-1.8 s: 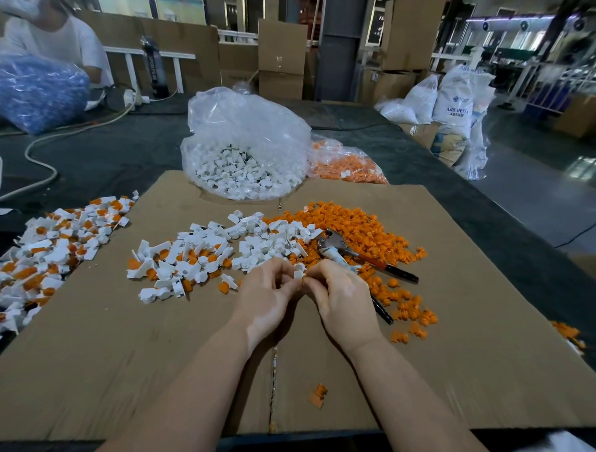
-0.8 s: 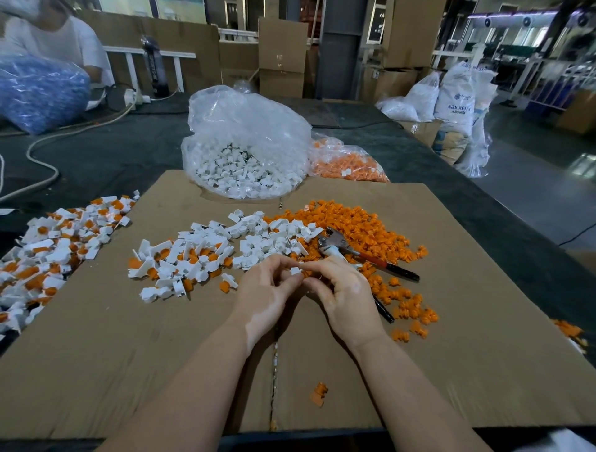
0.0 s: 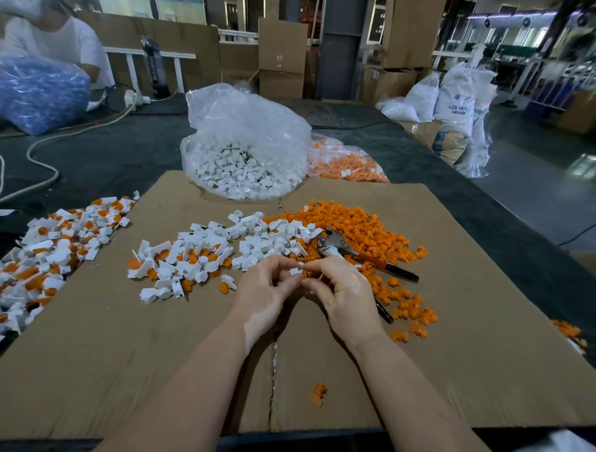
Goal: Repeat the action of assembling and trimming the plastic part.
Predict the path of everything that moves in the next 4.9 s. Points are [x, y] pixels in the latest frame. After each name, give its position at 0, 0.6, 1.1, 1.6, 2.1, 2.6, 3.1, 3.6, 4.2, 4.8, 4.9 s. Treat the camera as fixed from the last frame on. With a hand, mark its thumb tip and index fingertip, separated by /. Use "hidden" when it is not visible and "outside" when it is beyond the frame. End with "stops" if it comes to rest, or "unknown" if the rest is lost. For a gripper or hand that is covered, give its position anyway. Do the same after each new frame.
pliers with red and black handles: [343, 253] [341, 254] [344, 255] [317, 252] [309, 260] [309, 263] [307, 264] [307, 265] [307, 265] [340, 246] [341, 249]
small white plastic part: [296, 271] [295, 270] [294, 268] [283, 250] [276, 250] [276, 254] [276, 256] [278, 258] [276, 258] [286, 263] [285, 262]
left hand: [302, 271]/[303, 266] [299, 270]/[299, 267] [300, 268]/[299, 265] [289, 250]/[286, 246] [281, 252]/[280, 248] [280, 257]/[281, 252] [281, 258]/[283, 253] [282, 259]/[283, 254] [281, 261]/[281, 254] [293, 261]/[292, 256] [290, 260]/[294, 254]
right hand: [303, 277]/[300, 266] [345, 261]/[366, 241] [347, 267]/[372, 254] [326, 265]/[339, 287] [315, 273]/[330, 297] [306, 275]/[325, 288] [306, 274]/[329, 294] [304, 282]/[326, 292] [301, 283]/[326, 292] [331, 264]/[361, 248] [332, 266]/[363, 249]

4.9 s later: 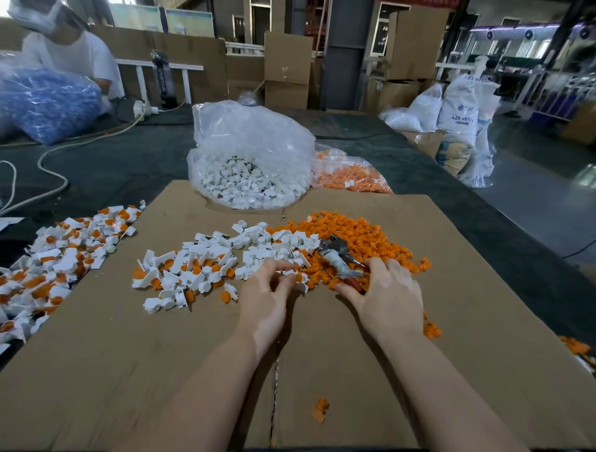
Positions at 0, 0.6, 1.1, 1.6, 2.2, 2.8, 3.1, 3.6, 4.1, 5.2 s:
small white plastic part: [288, 273] [297, 278] [301, 277] [302, 278] hidden hidden hidden hidden hidden hidden
left hand: [293, 271]/[297, 265] [291, 272]/[303, 258] [306, 286]/[305, 263] [305, 282]/[310, 264] [260, 273]/[229, 249] [310, 280]/[309, 267] [307, 279]/[304, 266] [306, 284]/[305, 269] [302, 282]/[302, 263] [298, 282]/[303, 281]
right hand: [335, 278]/[366, 261] [309, 286]/[302, 274] [317, 278]/[310, 272] [318, 279]/[311, 276] [325, 296]/[318, 278] [318, 298]/[317, 289] [319, 291]/[321, 289] [318, 281]/[314, 278] [317, 282]/[314, 272] [309, 288]/[316, 298]

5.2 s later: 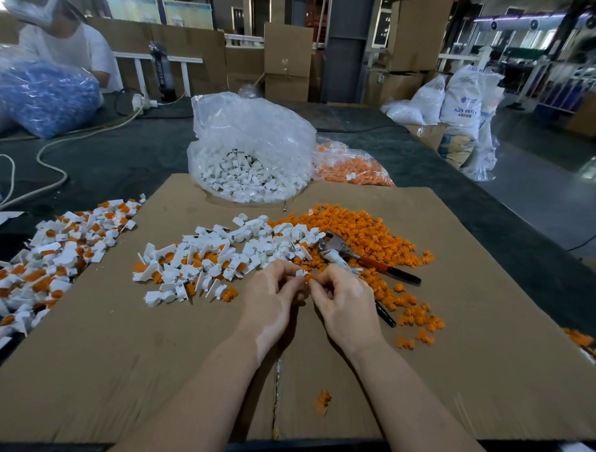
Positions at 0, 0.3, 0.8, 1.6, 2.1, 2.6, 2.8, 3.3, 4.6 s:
pliers with red and black handles: [344, 255] [344, 255] [344, 255] [341, 256] [346, 253] [316, 262] [314, 265] [309, 270] [334, 253]
small white plastic part: [301, 274] [301, 274] [296, 270] [297, 268] [293, 262] [286, 256] [284, 257] [281, 258] [296, 265]
left hand: [300, 275]/[305, 274] [300, 275]/[307, 274] [296, 271]/[302, 267] [303, 269]/[302, 269] [298, 262]/[299, 262] [291, 257]/[294, 259] [289, 258]/[294, 261] [285, 259]/[289, 264] [290, 261]/[296, 250]
right hand: [311, 281]/[317, 291] [308, 279]/[313, 288] [304, 280]/[300, 259] [333, 265]/[347, 243] [349, 262]/[375, 254] [326, 276]/[336, 298] [324, 279]/[341, 300] [308, 283]/[325, 298] [326, 270]/[342, 247]

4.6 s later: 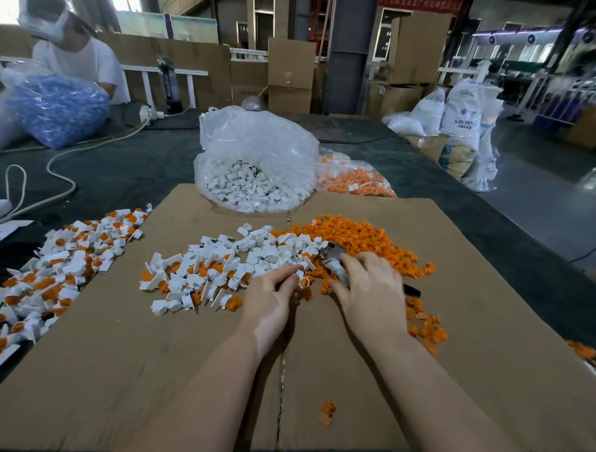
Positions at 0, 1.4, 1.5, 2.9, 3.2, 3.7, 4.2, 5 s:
small white plastic part: [300, 275] [306, 285] [304, 286] [303, 291] [302, 290] [263, 267] [266, 273] hidden
small orange plastic piece: hidden [305, 290] [305, 290] hidden hidden [269, 267] hidden hidden
left hand: [294, 271]/[300, 260] [312, 296]/[315, 273] [312, 296]/[315, 273] [312, 302]/[313, 285] [315, 300]/[313, 282] [276, 266]/[267, 247] [269, 269]/[270, 256] [300, 286]/[302, 278]
right hand: [329, 280]/[345, 257] [321, 285]/[313, 280] [316, 289]/[309, 283] [311, 296]/[315, 299] [311, 294]/[309, 295] [336, 285]/[330, 280] [330, 299]/[323, 286] [327, 307]/[318, 298]

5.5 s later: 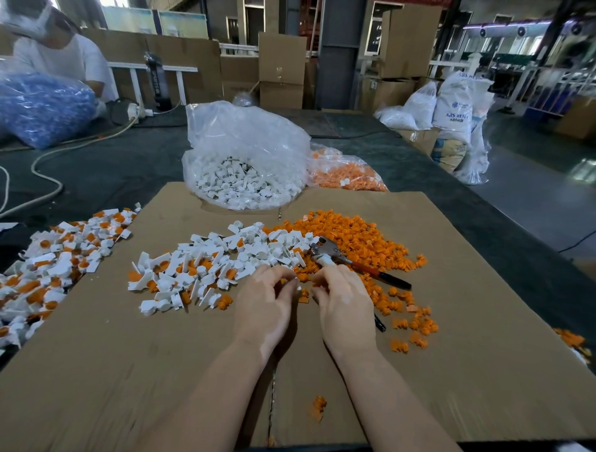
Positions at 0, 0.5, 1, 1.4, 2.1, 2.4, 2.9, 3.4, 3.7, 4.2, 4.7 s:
pliers with red and black handles: [333, 258] [333, 258] [333, 258] [333, 258] [333, 258] [333, 258] [333, 258] [333, 261] [335, 264] [312, 268] [310, 276]
small white plastic part: [296, 286] [296, 280] [297, 283] [294, 280] [294, 282] [295, 278] [294, 277] [292, 273] [290, 270] [280, 263] [279, 265]
small orange plastic piece: hidden [313, 281] [304, 283] [302, 280] [301, 281] [301, 281] hidden hidden hidden hidden hidden
left hand: [293, 273]/[298, 270] [295, 278]/[301, 265] [296, 282]/[302, 270] [292, 280]/[302, 268] [291, 284]/[305, 270] [295, 280]/[304, 270] [300, 277]/[303, 270] [298, 273]/[300, 267] [300, 269]/[302, 264] [286, 263]/[288, 256] [285, 266]/[286, 262]
right hand: [313, 290]/[314, 284] [316, 276]/[314, 275] [307, 279]/[313, 285] [299, 284]/[304, 284] [302, 284]/[294, 269] [302, 284]/[294, 270] [303, 285]/[296, 269] [344, 266]/[360, 251] [337, 282]/[360, 268] [318, 280]/[326, 298] [317, 293]/[322, 313]

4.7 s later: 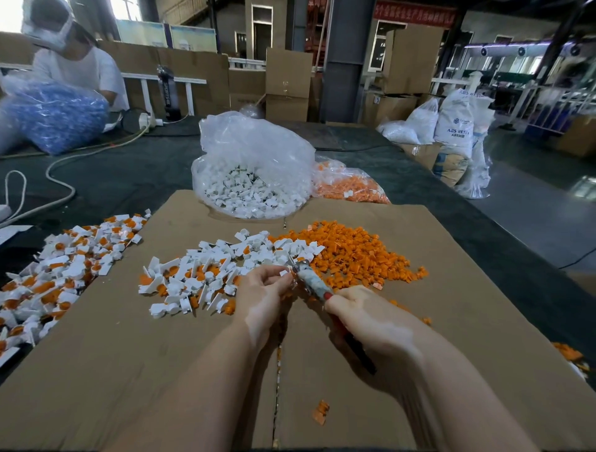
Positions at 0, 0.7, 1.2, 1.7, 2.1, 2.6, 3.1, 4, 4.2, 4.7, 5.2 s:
pliers with red and black handles: [315, 283] [311, 285] [343, 274] stops
small white plastic part: [284, 273] [282, 273] [298, 282] [302, 289] [302, 293] [265, 278] hidden hidden hidden hidden hidden
left hand: [290, 274]/[292, 270] [287, 276]/[291, 271] [293, 276]/[304, 266] [312, 300]/[315, 275] [314, 300]/[315, 280] [271, 276]/[275, 260] [269, 282]/[264, 262] [297, 286]/[304, 270] [298, 285]/[303, 269] [302, 290]/[305, 272] [314, 289]/[312, 281]
right hand: [321, 300]/[326, 320] [307, 300]/[325, 311] [335, 290]/[367, 274] [309, 292]/[307, 291] [309, 294]/[311, 297] [319, 292]/[317, 288] [316, 298]/[316, 296] [321, 306]/[317, 300] [323, 304]/[319, 293] [323, 301]/[322, 294] [327, 288]/[325, 290]

